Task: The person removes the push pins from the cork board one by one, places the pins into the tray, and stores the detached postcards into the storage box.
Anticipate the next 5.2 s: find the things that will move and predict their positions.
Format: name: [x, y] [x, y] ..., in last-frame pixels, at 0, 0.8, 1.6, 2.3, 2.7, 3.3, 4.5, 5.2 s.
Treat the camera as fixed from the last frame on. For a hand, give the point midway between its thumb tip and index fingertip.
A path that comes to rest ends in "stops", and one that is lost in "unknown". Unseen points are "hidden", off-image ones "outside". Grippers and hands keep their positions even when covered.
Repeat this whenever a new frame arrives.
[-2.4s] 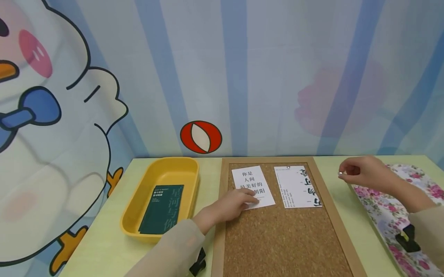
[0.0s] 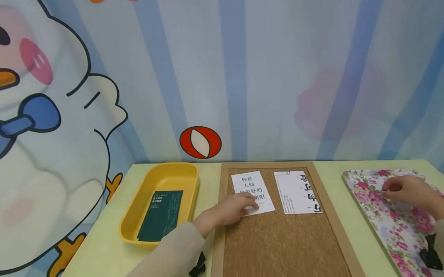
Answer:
left hand: [250, 203] [250, 204] [250, 204] [251, 205] [249, 203] [242, 199] [167, 193] unknown
right hand: [368, 190] [365, 191] [363, 191] [353, 179] [346, 176] [328, 169] [282, 170] unknown

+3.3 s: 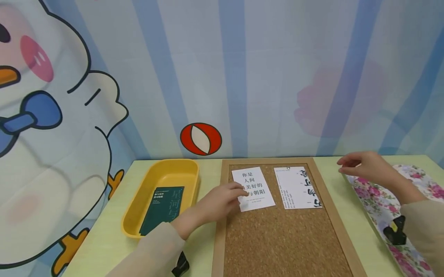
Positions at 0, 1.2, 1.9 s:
left hand: [242, 195] [168, 189] unknown
right hand: [328, 165] [282, 166] unknown

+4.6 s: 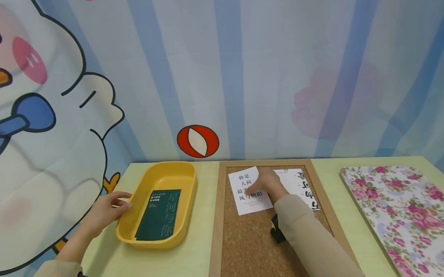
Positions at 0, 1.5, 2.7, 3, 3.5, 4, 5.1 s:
white postcard with four lines of Chinese text: [249, 190] [253, 187] [233, 179] [224, 179] [203, 183] [186, 187] [162, 191]
right hand: [248, 181] [259, 177] [242, 172] [234, 173] [217, 175] [201, 177] [180, 180]

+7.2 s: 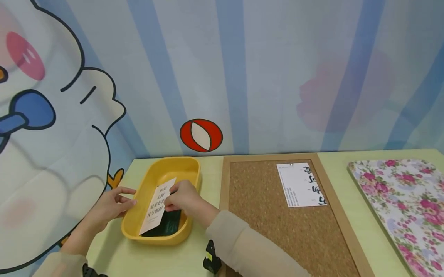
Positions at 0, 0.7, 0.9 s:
right hand: [169, 193] [201, 170] unknown

